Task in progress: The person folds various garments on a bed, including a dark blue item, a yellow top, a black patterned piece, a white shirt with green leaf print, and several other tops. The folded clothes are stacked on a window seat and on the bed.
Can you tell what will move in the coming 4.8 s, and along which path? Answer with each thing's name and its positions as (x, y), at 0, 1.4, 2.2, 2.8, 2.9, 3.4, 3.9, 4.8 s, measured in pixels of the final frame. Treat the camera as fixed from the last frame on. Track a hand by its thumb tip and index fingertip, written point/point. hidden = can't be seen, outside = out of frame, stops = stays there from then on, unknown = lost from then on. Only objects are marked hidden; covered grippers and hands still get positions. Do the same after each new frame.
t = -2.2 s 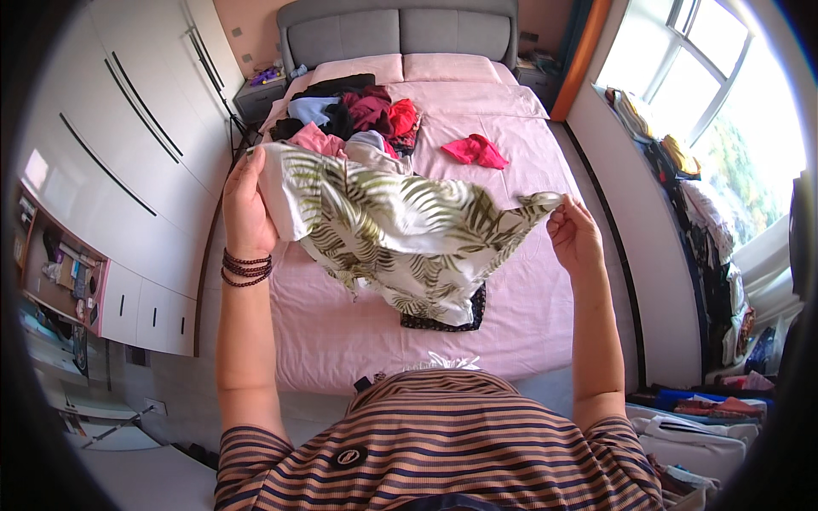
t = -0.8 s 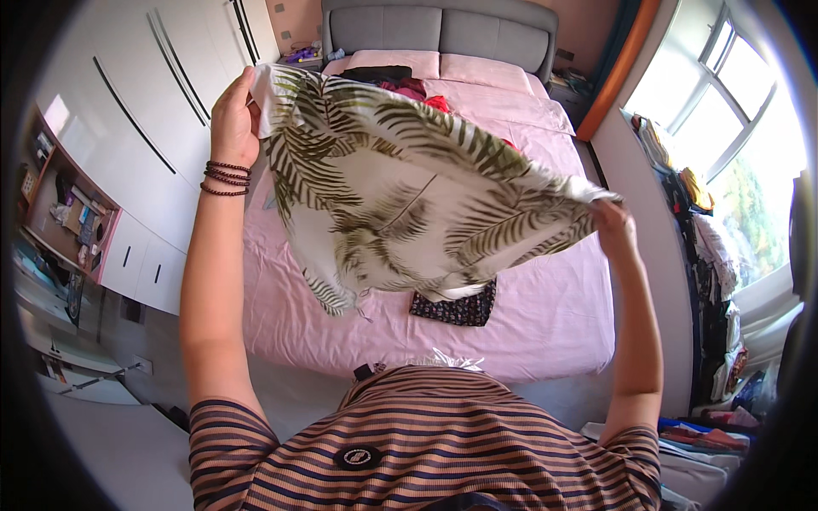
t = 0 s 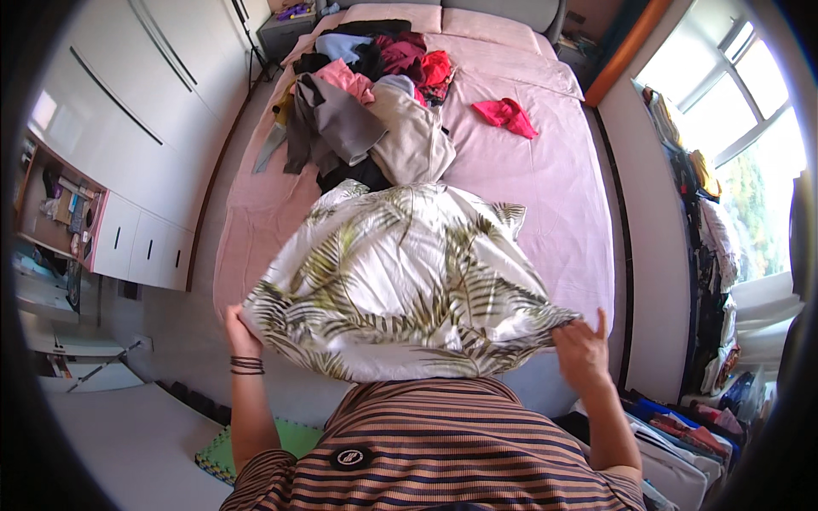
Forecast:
white shirt with green leaf print: (406, 281) (412, 283) (408, 278) (432, 232) (439, 223) (465, 172) (455, 154) (422, 297)
left hand: (239, 302)/(252, 298) (312, 303)/(306, 303) (297, 309)/(297, 311) (259, 176)/(257, 178) (260, 158)/(258, 159) (279, 112)/(277, 110) (292, 91)/(288, 91) (318, 333)/(309, 326)
right hand: (564, 340)/(558, 336) (487, 346)/(490, 345) (492, 326)/(489, 323) (580, 211)/(575, 214) (591, 198)/(584, 203) (647, 154)/(640, 154) (627, 137)/(621, 143) (520, 346)/(520, 344)

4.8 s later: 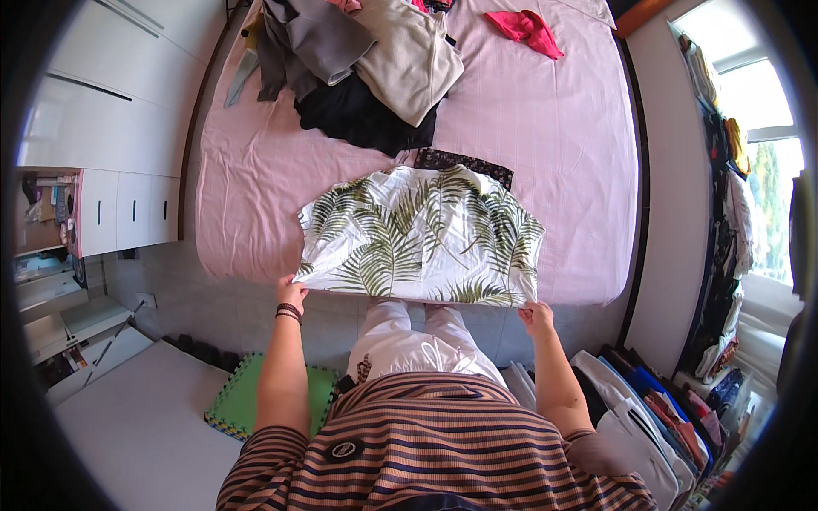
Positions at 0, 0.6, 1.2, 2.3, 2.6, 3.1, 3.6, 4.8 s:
white shirt with green leaf print: (419, 239) (428, 234) (470, 235) (465, 199) (492, 152) (451, 202) (452, 196) (484, 257)
black patterned garment: (467, 165) (467, 165) (467, 165) (467, 165) (467, 165) (467, 165) (467, 165) (449, 278)
left hand: (303, 284)/(294, 274) (349, 241)/(342, 218) (472, 202)/(478, 184) (385, 125)/(381, 117) (401, 80)/(396, 71) (370, 237)/(367, 232) (400, 175)/(391, 169) (451, 227)/(459, 224)
right hand: (528, 301)/(527, 299) (517, 265)/(519, 257) (482, 200)/(481, 176) (573, 225)/(571, 211) (606, 159)/(600, 139) (514, 277)/(503, 270) (506, 211)/(524, 190) (496, 306)/(489, 304)

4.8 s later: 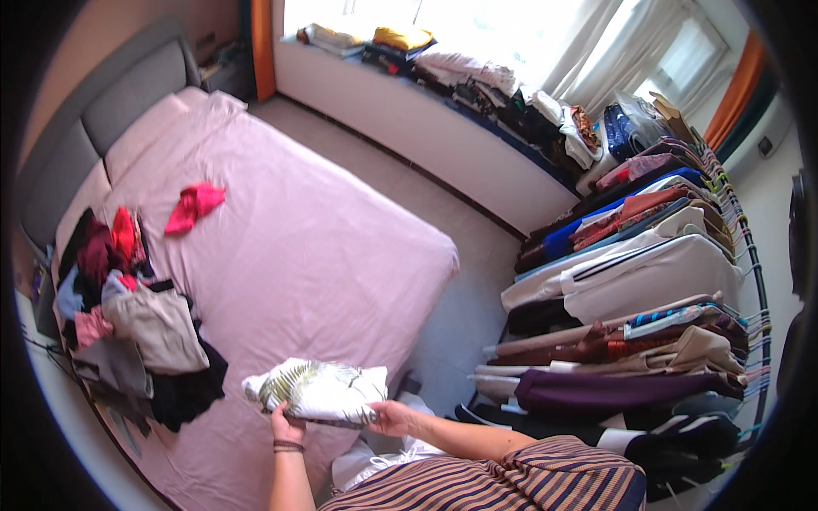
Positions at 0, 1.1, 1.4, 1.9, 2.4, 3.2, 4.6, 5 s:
white shirt with green leaf print: (322, 390) (527, 149) (549, 118) (575, 81) (575, 63) (543, 80) (551, 89) (551, 89)
black patterned garment: (327, 423) (588, 104) (595, 67) (603, 48) (572, 37) (549, 48) hidden hidden
left hand: (285, 400)/(289, 391) (463, 159)/(467, 156) (496, 127)/(498, 124) (540, 87)/(539, 83) (559, 72)/(560, 71) (544, 113)/(543, 108) (536, 136)/(528, 139) (526, 149)/(522, 156)
right hand: (368, 403)/(362, 408) (529, 205)/(522, 204) (549, 171)/(541, 169) (569, 126)/(563, 123) (560, 99)/(558, 99) (545, 108)/(551, 106) (534, 105)/(538, 102) (517, 100)/(518, 90)

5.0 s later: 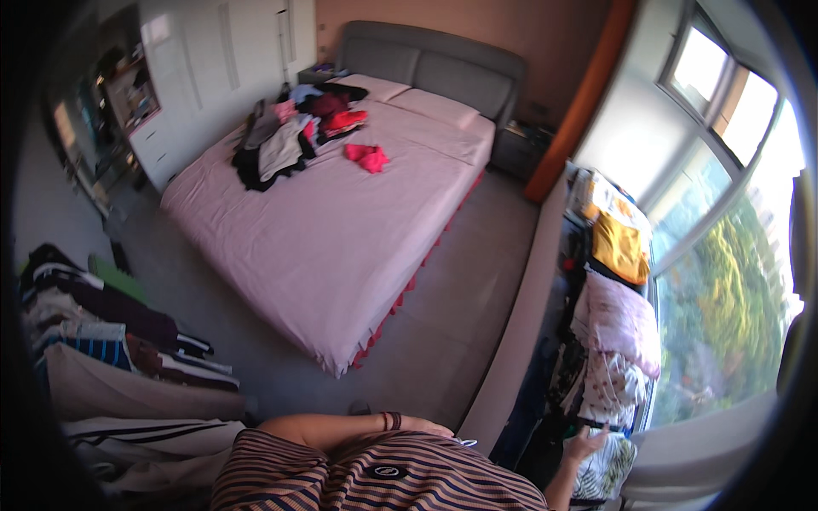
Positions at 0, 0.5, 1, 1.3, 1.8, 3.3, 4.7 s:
left hand: (449, 433)/(452, 438) (369, 400)/(379, 400) (327, 358)/(331, 360) (311, 343)/(311, 342) (232, 289)/(233, 288) (150, 311)/(151, 317) (127, 223)/(128, 227)
right hand: (585, 429)/(604, 425) (449, 418)/(452, 416) (449, 352)/(453, 354) (389, 321)/(389, 320) (321, 331)/(323, 330) (222, 246)/(226, 246) (177, 221)/(188, 221)

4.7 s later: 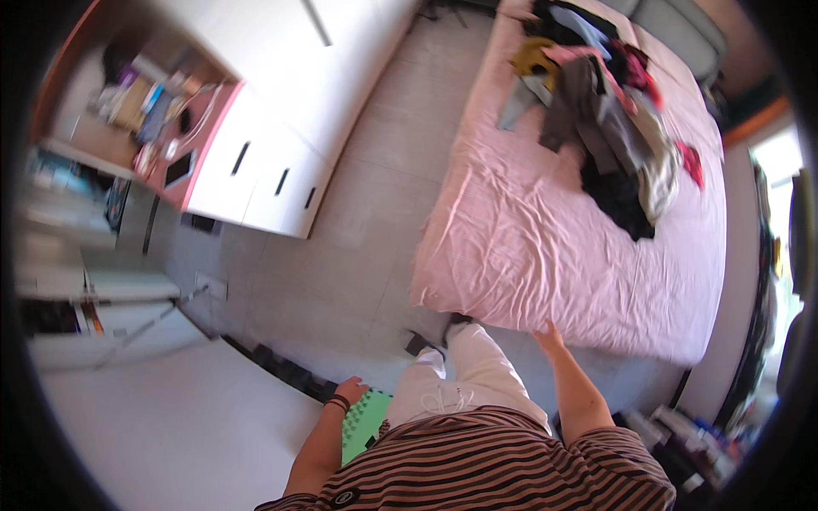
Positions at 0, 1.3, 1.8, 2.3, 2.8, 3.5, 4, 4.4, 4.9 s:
dark gray pants: (594, 115) (594, 115) (594, 115) (594, 115) (594, 115) (594, 115) (594, 115) (595, 107) (544, 65)
left hand: (368, 386)/(361, 381) (433, 221)/(457, 203) (401, 191)/(400, 185) (473, 139)/(478, 123) (490, 131)/(494, 120) (491, 128)/(494, 112) (476, 155)/(472, 141) (539, 122)/(542, 95) (550, 91)/(545, 64)
right hand: (533, 333)/(548, 318) (417, 260)/(426, 257) (434, 220)/(445, 216) (504, 111)/(520, 103) (503, 112)/(521, 107) (505, 107)/(523, 102) (584, 137)/(597, 120) (611, 106)/(611, 101) (567, 44)/(556, 39)

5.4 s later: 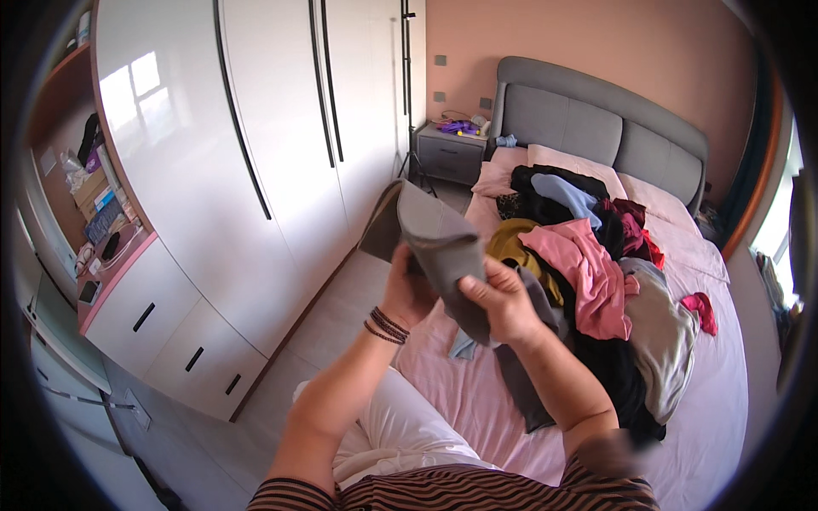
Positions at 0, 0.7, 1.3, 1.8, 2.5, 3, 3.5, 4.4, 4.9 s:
dark gray pants: (454, 268) (416, 188) (389, 219) (323, 244) (432, 326) (503, 408) (452, 374) (456, 381) (477, 394)
left hand: (404, 237)/(441, 239) (366, 89)/(382, 110) (324, 24)/(347, 36) unknown
right hand: (464, 278)/(456, 264) (477, 83)/(464, 82) (519, 144)/(556, 102) (395, 386)/(380, 368) (599, 436)/(592, 434) (646, 466)/(645, 464) (452, 326)/(446, 327) (504, 417)/(505, 417) (538, 417)/(546, 406)

